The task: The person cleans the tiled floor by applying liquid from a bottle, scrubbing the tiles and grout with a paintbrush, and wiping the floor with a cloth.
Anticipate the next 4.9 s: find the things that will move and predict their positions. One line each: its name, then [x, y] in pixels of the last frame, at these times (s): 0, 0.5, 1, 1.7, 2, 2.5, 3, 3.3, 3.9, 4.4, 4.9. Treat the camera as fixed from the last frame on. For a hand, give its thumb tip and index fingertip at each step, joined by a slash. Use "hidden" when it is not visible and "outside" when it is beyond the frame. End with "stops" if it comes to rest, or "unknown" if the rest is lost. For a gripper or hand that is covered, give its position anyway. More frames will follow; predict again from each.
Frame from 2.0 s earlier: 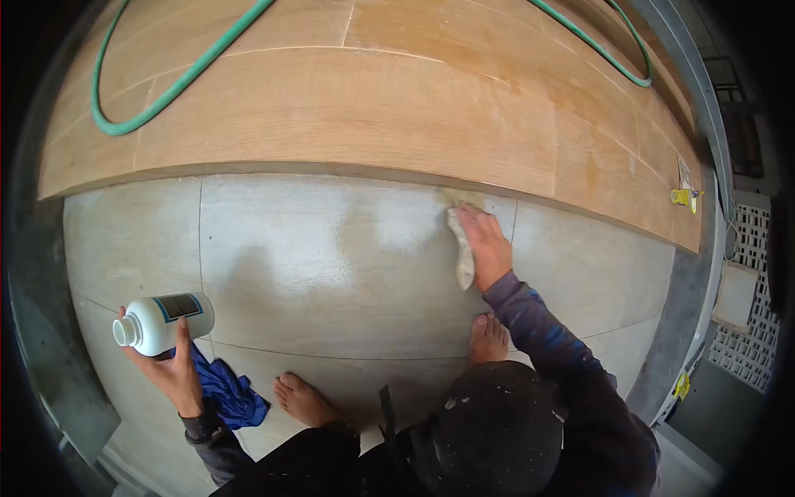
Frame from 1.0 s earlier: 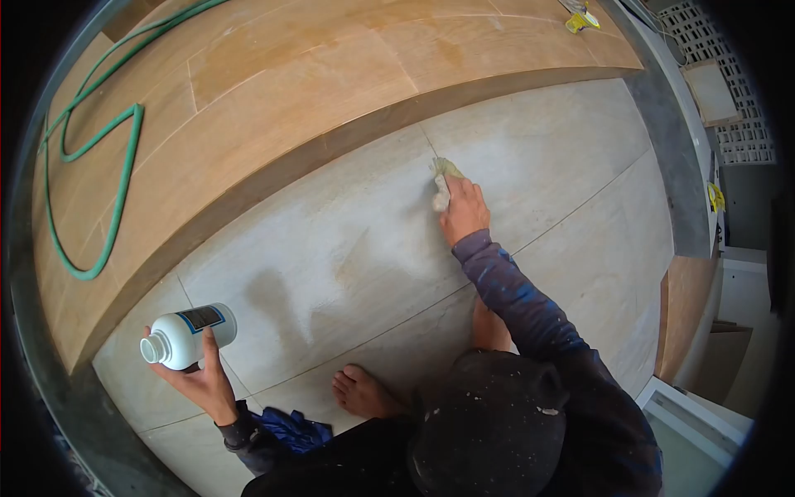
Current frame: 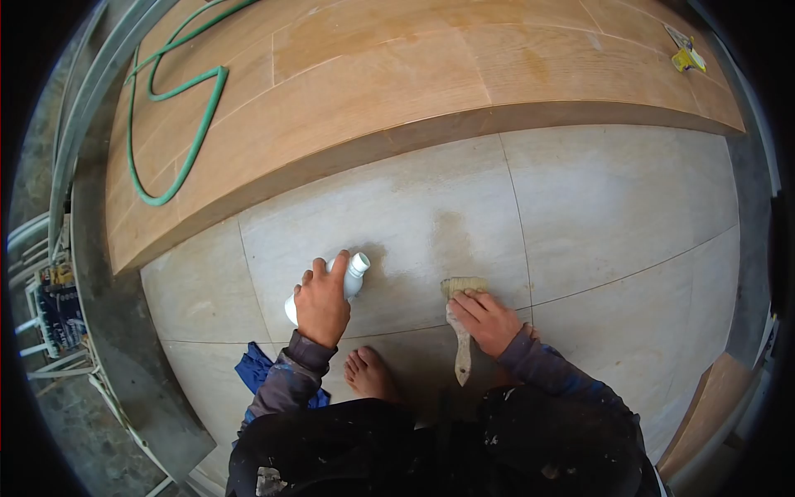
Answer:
white plastic bottle: [333, 286] [319, 292] [297, 295] [241, 281] [229, 284] [220, 300] [227, 290] [232, 288] [224, 275] [242, 263] [250, 251]
wide paintbrush: [461, 323] [433, 303] [399, 240] [365, 287] [364, 292] [395, 243] [486, 323] [469, 360] [596, 281] [602, 202] [605, 152]
left hand: [335, 294]/[344, 256] [323, 297]/[335, 262] [300, 304]/[306, 267] [261, 288]/[226, 258] [244, 286]/[204, 264] [229, 297]/[189, 283] [230, 286]/[191, 274] [235, 284]/[194, 265] [223, 267]/[186, 269] [248, 253]/[198, 252] [256, 238]/[200, 233]
right hand: [482, 305]/[467, 285] [444, 300]/[422, 285] [383, 291]/[368, 276] [378, 290]/[365, 273] [387, 275]/[375, 256] [408, 262]/[402, 243] [494, 323]/[487, 305] [537, 330]/[536, 308] [599, 288]/[601, 266] [608, 209]/[606, 194] [610, 152]/[602, 137]

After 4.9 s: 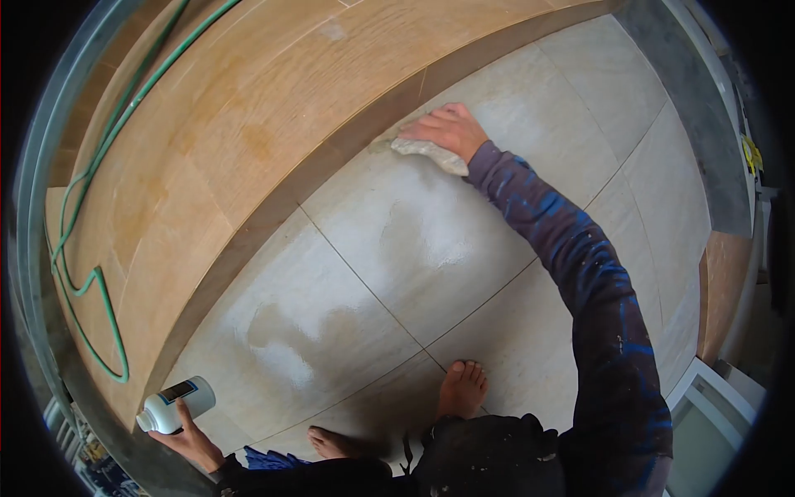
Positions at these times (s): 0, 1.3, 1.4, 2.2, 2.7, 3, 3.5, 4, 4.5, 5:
white plastic bottle: [176, 406] [194, 385] [197, 385] [202, 373] [196, 370] [200, 367] [187, 372] [187, 390] [202, 387] [232, 379]
wide paintbrush: [420, 149] [484, 94] [470, 118] [429, 192] [452, 131] [476, 117] [318, 365] [434, 237] [540, 277] [603, 314]
left hand: [172, 399]/[146, 407] [197, 382]/[157, 381] [198, 381]/[160, 380] [205, 371]/[163, 368] [197, 368]/[158, 365] [198, 363]/[159, 360] [176, 377]/[163, 372] [188, 387]/[152, 388] [192, 376]/[146, 373] [238, 369]/[155, 344]
right hand: [428, 144]/[405, 136] [481, 110]/[469, 100] [487, 108]/[476, 96] [449, 181]/[427, 177] [460, 133]/[446, 120] [484, 118]/[469, 104] [326, 349]/[316, 341] [447, 245]/[437, 217] [544, 291]/[545, 265] [602, 324]/[611, 301]

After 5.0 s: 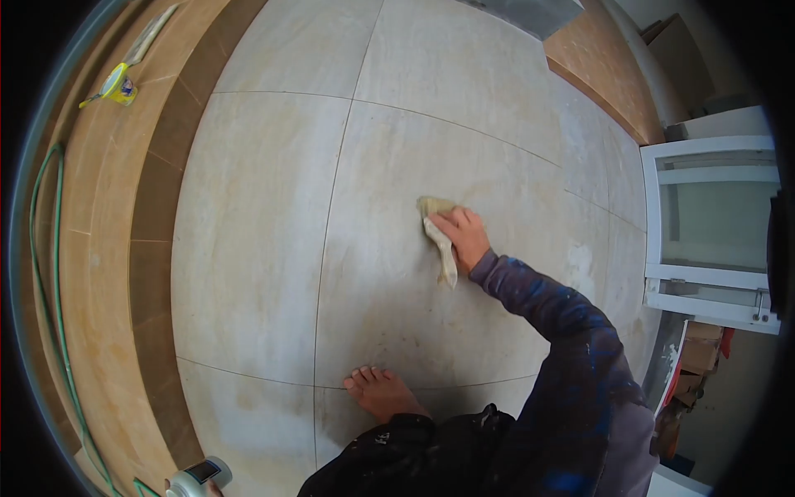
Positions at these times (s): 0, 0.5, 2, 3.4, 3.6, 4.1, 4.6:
white plastic bottle: [199, 480] [180, 416] [337, 277] [456, 301] [458, 300] [461, 295] [470, 298]
wide paintbrush: [439, 234] [470, 256] [481, 378] [507, 337] [481, 383] [490, 384] [490, 383]
left hand: [191, 472]/[156, 483] [192, 428]/[138, 399] [342, 300]/[327, 220] [433, 315]/[479, 282] [443, 316]/[483, 289] [456, 298]/[488, 287] [468, 302]/[499, 294]
right hand: [450, 241]/[432, 218] [481, 266]/[469, 241] [487, 382]/[491, 364] [510, 346]/[515, 327] [483, 381]/[483, 366] [491, 384]/[493, 370] [490, 383]/[492, 368]

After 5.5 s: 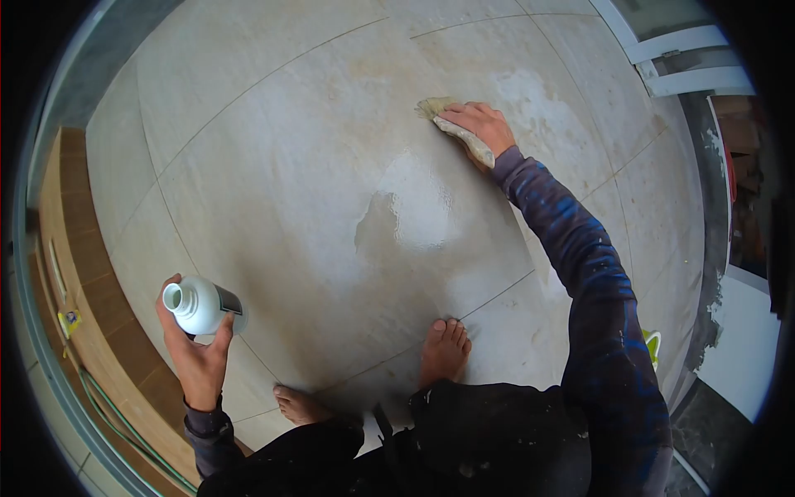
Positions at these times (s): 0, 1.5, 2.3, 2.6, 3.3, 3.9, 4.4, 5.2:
white plastic bottle: [202, 307] [173, 370] [168, 362] [170, 359] [173, 355] [168, 357] stops
wide paintbrush: [453, 129] [507, 262] [453, 262] [452, 227] [468, 152] [451, 145] [388, 144] [391, 53]
left hand: [224, 320]/[178, 278] [181, 374]/[134, 366] [178, 365]/[133, 358] [179, 363]/[132, 355] [182, 361]/[133, 347] [182, 368]/[129, 355] stops
right hand: [464, 148]/[444, 131] [517, 256]/[491, 251] [460, 215]/[431, 206] [458, 210]/[440, 194] [475, 166]/[475, 137] [461, 155]/[455, 127] [401, 142]/[390, 126] [395, 88]/[377, 72]

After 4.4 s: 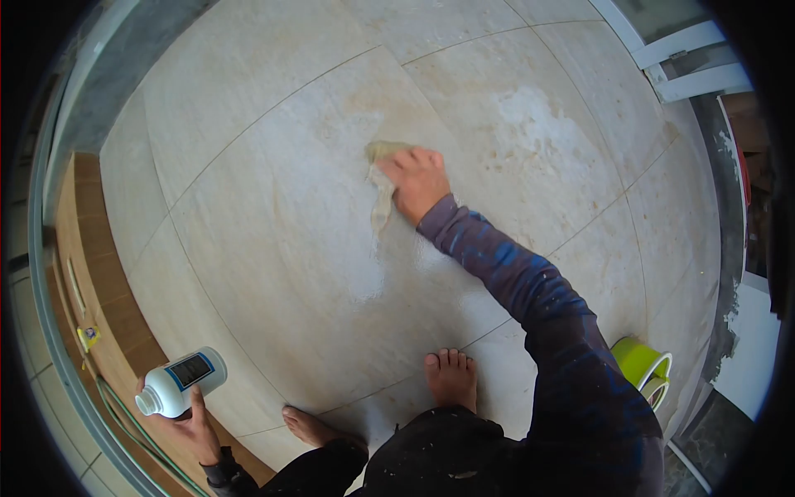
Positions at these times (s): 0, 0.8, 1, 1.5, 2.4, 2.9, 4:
white plastic bottle: [181, 381] [180, 383] [179, 382] [181, 388] [182, 394] [188, 402] [197, 410]
wide paintbrush: [383, 183] [383, 87] [348, 324] [340, 245] [360, 44] [371, 188] [279, 200]
left hand: [190, 388]/[144, 378] [191, 389]/[144, 379] [187, 385]/[146, 378] [186, 392]/[149, 390] [187, 399]/[149, 393] [188, 405]/[159, 408] [197, 412]/[173, 417]
right hand: [395, 180]/[384, 165] [389, 122]/[370, 107] [350, 248]/[324, 246] [346, 237]/[325, 235] [358, 74]/[352, 64] [381, 181]/[356, 178] [292, 202]/[270, 193]

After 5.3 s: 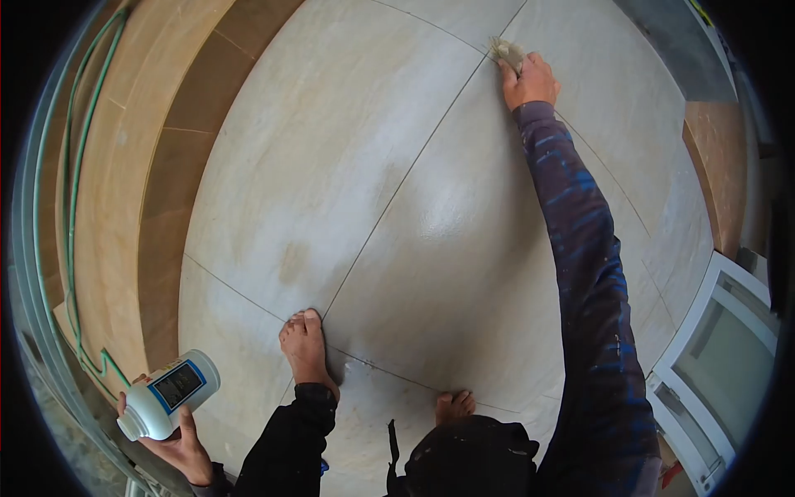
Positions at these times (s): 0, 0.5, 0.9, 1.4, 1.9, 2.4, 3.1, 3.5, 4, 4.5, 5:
white plastic bottle: [169, 395] [190, 462] [206, 447] [218, 449] [222, 450] [223, 450] [236, 459] [241, 461] [246, 474] [230, 463] [244, 496]
wide paintbrush: [508, 56] [433, 71] [307, 190] [282, 245] [256, 153] [212, 176] [256, 151] [230, 386] [192, 375] [215, 285] [215, 387]
left hand: [179, 404]/[122, 389] [257, 359]/[243, 350] [204, 448]/[186, 455] [216, 452]/[201, 457] [221, 452]/[205, 456] [225, 453]/[207, 457] [243, 459]/[223, 466] [250, 459]/[229, 468] [254, 471]/[239, 478] [235, 460]/[224, 468] [246, 492]/outside
right hand: [506, 73]/[502, 48] [431, 99]/[426, 69] [318, 189]/[293, 180] [289, 243]/[265, 236] [266, 185]/[250, 175] [220, 190]/[206, 190] [260, 156]/[250, 150] [230, 380]/[224, 382] [194, 370]/[191, 370] [221, 290]/[214, 285] [214, 382]/[209, 387]

